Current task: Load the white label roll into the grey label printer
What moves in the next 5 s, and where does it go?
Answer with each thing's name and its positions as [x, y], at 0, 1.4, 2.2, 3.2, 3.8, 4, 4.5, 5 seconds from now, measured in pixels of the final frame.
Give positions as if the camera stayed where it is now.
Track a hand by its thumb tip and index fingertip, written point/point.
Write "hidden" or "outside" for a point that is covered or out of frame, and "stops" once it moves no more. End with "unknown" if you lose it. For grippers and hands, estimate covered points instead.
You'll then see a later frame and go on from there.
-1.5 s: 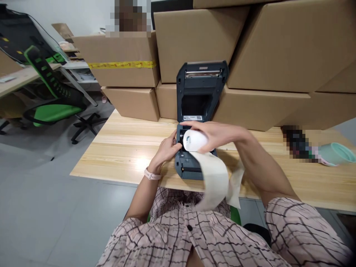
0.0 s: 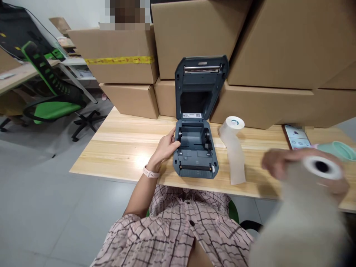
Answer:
small white paper roll with black core: [321, 174] [191, 143] stops
grey label printer with hinged lid: [196, 123] [196, 123] [195, 122] [195, 145] [194, 145] [194, 144] [196, 135] [195, 122]
left hand: [178, 144]/[182, 128] [184, 142]/[180, 127] [211, 194]/[208, 167] [183, 155]/[172, 137] [196, 184]/[192, 193] [197, 184]/[194, 191] [176, 171]/[178, 191] [186, 141]/[179, 124]
right hand: [285, 167]/[254, 152] [189, 195]/[181, 170] [221, 65]/[221, 52] [209, 174]/[202, 160] [199, 166]/[195, 154] [197, 167]/[195, 156] [229, 107]/[232, 72] [215, 91]/[229, 58]

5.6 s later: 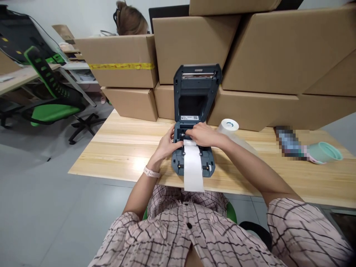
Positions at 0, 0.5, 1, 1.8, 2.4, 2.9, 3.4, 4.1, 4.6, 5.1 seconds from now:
large white label roll: [228, 129] [228, 129] [228, 129] [224, 127] [191, 134] [188, 139] [191, 141] stops
small white paper roll with black core: [190, 142] [189, 146] [272, 143] [244, 145] stops
grey label printer with hinged lid: [194, 123] [194, 123] [194, 123] [194, 123] [194, 123] [194, 123] [194, 123] [194, 123] [194, 123] [194, 140]
left hand: [183, 143]/[178, 123] [180, 144]/[175, 122] [181, 143]/[177, 122] [180, 144]/[176, 122] [179, 144]/[176, 123] [179, 144]/[176, 122] [180, 143]/[176, 123] [194, 161]/[200, 152] [196, 170]/[200, 161] [183, 184]/[187, 183]
right hand: [192, 136]/[187, 137] [193, 147]/[180, 142] [268, 147]/[271, 140] [227, 131]/[223, 119] [189, 144]/[182, 131] [186, 147]/[181, 133] [202, 203]/[185, 161] [204, 206]/[187, 164] [217, 71]/[216, 59] [210, 153]/[203, 138]

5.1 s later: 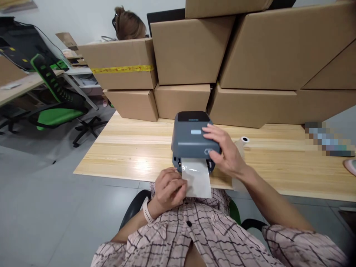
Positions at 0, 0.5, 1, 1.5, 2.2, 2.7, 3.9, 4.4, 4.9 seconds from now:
large white label roll: [189, 138] [189, 138] [189, 138] [189, 138] [189, 138] [189, 138] [195, 134] [228, 124] [223, 127]
grey label printer with hinged lid: [194, 139] [193, 144] [192, 143] [192, 144] [194, 144] [195, 136] [193, 122] stops
left hand: [183, 181]/[187, 179] [184, 153]/[171, 136] [179, 159]/[170, 146] [195, 184]/[191, 194] [169, 162]/[171, 151] [169, 140]/[172, 127] [177, 142]/[178, 129] stops
right hand: [208, 149]/[201, 135] [201, 174]/[199, 153] [202, 170]/[197, 150] [202, 168]/[195, 150] [215, 168]/[216, 148] [216, 151]/[217, 118] [202, 146]/[182, 120] [225, 130]/[223, 116] [243, 140]/[238, 130]

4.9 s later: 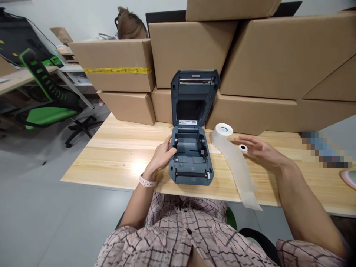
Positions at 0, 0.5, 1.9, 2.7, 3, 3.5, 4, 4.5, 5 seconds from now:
small white paper roll with black core: [243, 150] [243, 152] [187, 148] stops
grey label printer with hinged lid: [191, 129] [191, 129] [191, 129] [191, 129] [191, 127] [191, 152] stops
right hand: [243, 148]/[237, 137] [224, 162]/[214, 151] [202, 183]/[184, 174] [220, 180]/[213, 154] [222, 63]/[214, 61] [209, 180]/[197, 160] [210, 182]/[196, 167] [209, 183]/[196, 162] [207, 179]/[203, 159]

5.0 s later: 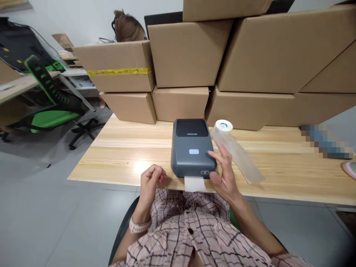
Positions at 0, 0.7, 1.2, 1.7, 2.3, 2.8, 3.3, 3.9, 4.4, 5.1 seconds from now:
large white label roll: [222, 131] [222, 131] [222, 131] [222, 131] [222, 131] [222, 131] [222, 131] [223, 129] [209, 119] [187, 140]
small white paper roll with black core: [189, 144] [189, 144] [189, 143] [190, 147] [278, 135] [264, 141] [252, 146] [247, 146] stops
grey label printer with hinged lid: [192, 148] [192, 125] stops
left hand: [163, 165]/[164, 175] [184, 143]/[176, 127] [179, 144]/[172, 125] [178, 143]/[168, 125] [178, 143]/[172, 127] stops
right hand: [207, 170]/[204, 152] [202, 90]/[201, 76] [191, 138]/[187, 142] [193, 148]/[182, 147] [274, 143]/[274, 135] unknown

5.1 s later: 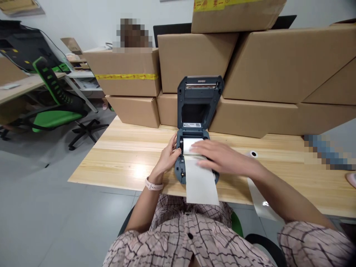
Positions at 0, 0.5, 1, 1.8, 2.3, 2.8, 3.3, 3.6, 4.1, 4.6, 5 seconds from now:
grey label printer with hinged lid: [196, 132] [196, 132] [196, 132] [196, 153] [197, 155] [197, 155] [196, 156] [197, 154] [199, 139] [197, 133] [197, 133]
left hand: [182, 147]/[178, 131] [182, 147]/[178, 133] [202, 175]/[204, 161] [188, 163]/[170, 145] [181, 176]/[170, 164] [196, 193]/[186, 204] [177, 172]/[172, 157] [182, 177]/[174, 156] [180, 134]/[175, 119] [181, 150]/[180, 132] [180, 150]/[181, 137]
right hand: [197, 163]/[188, 153] [202, 193]/[188, 172] [220, 83]/[221, 73] [213, 177]/[206, 159] [218, 179]/[204, 163] [205, 170]/[197, 163] [205, 176]/[206, 159] [216, 179]/[218, 158] [222, 112]/[226, 92] [192, 132]/[187, 111] [194, 155]/[176, 131]

